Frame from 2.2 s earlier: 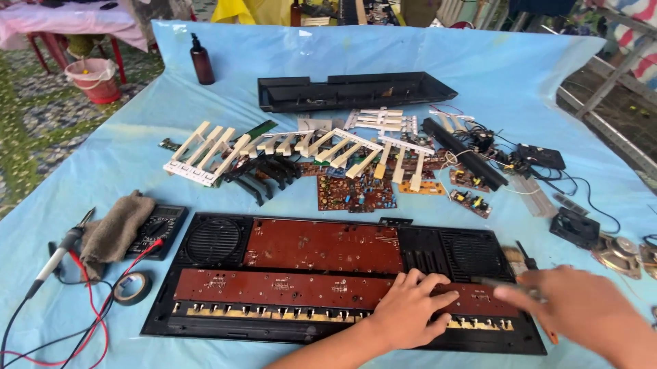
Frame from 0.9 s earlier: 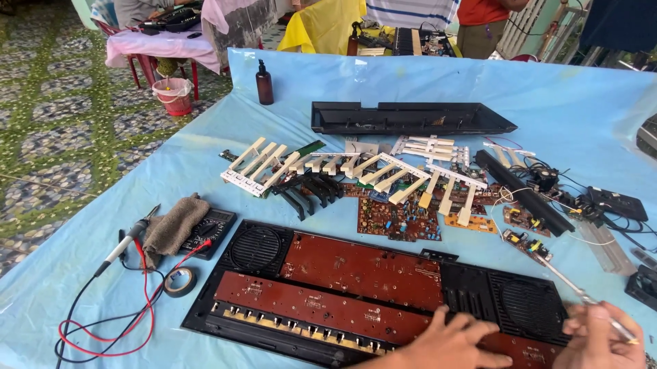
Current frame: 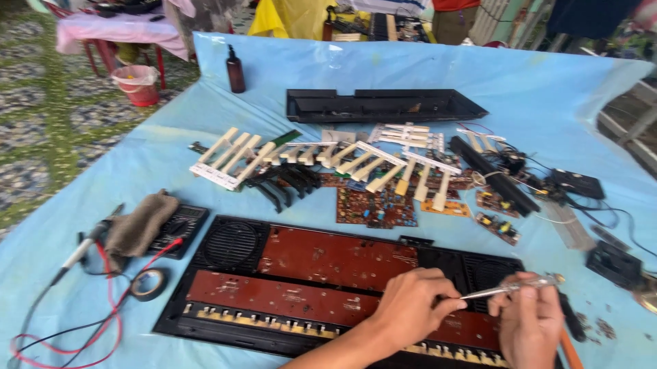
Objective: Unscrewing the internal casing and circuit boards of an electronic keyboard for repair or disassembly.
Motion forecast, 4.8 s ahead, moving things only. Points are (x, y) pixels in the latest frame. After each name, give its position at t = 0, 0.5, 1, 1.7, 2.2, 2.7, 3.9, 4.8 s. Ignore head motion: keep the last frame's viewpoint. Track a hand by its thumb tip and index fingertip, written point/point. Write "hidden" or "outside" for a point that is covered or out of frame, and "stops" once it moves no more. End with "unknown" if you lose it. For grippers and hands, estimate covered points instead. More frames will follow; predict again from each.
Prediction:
slim silver screwdriver with clear handle: (510, 287) (514, 298) (520, 298) (523, 297) (512, 290) (510, 288) (555, 298) (541, 300)
left hand: (462, 303)/(457, 302) (476, 319)/(465, 324) (482, 321)/(469, 326) (482, 320)/(470, 325) (464, 303)/(461, 306) (457, 305)/(457, 306) (455, 313)/(457, 316) outside/(453, 315)
right hand: (527, 288)/(520, 276) (527, 290)/(519, 292) (535, 287)/(525, 288) (541, 284)/(526, 285) (525, 280)/(520, 281) (523, 280)/(518, 278) (582, 295)/(607, 288) (563, 292)/(593, 287)

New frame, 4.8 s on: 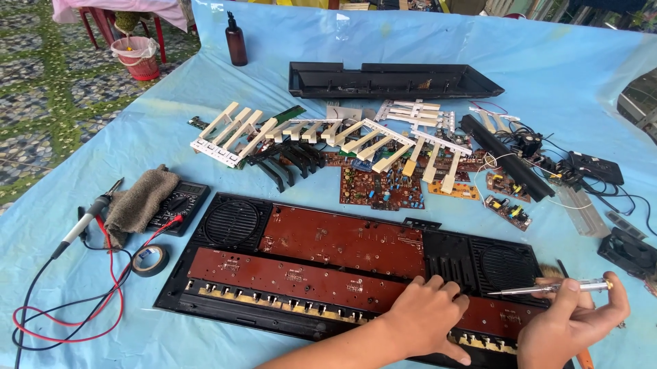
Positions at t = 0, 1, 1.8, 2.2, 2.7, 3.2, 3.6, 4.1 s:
slim silver screwdriver with clear handle: (550, 288) (581, 308) (538, 310) (538, 312) (544, 313) (534, 309) (529, 304) (542, 323)
right hand: (574, 281)/(608, 276) (638, 322)/(639, 311) (572, 294)/(546, 303) (567, 301)/(543, 316) (554, 308)/(527, 317) (545, 291)/(525, 299) (540, 291)/(538, 315) (571, 317)/(551, 338)

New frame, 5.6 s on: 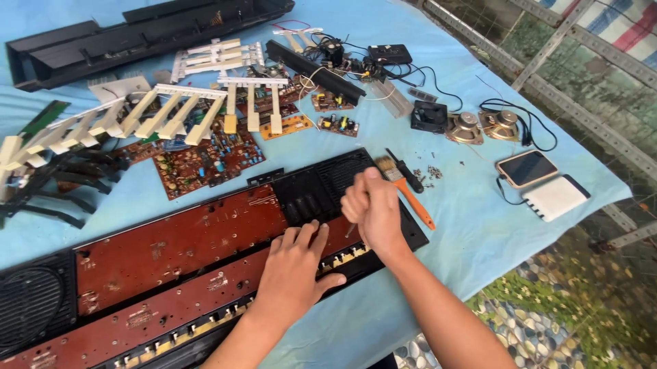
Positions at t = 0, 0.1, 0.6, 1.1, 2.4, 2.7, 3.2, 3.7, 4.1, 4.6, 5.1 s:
slim silver screwdriver with clear handle: (359, 208) (360, 210) (355, 219) (359, 216) (361, 215) (354, 219) (356, 215) (354, 213) (363, 216) (363, 217) (496, 189)
right hand: (367, 169)/(369, 207) (375, 179)/(368, 214) (371, 184)/(363, 217) (377, 184)/(367, 216) (376, 184)/(367, 218) (357, 193)/(353, 220) (361, 186)/(369, 218) (360, 181)/(367, 214) (378, 182)/(373, 214) (380, 187)/(374, 219) (520, 183)/(513, 188)

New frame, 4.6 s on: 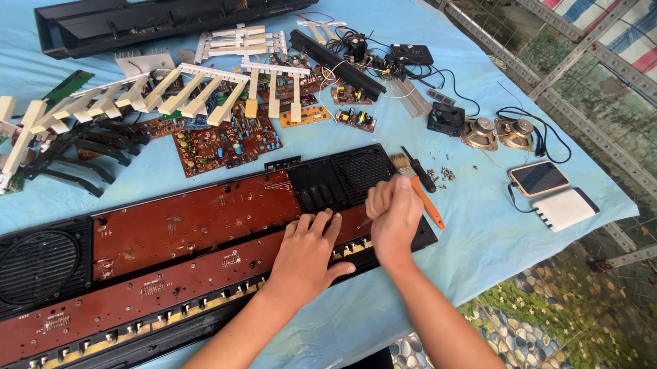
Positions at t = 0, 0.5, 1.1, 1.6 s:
slim silver screwdriver with clear handle: (382, 206) (516, 190) (477, 180) (471, 178)
right hand: (402, 178)/(392, 210) (540, 186)/(532, 191) (489, 188)/(495, 183) (476, 192)/(479, 178)

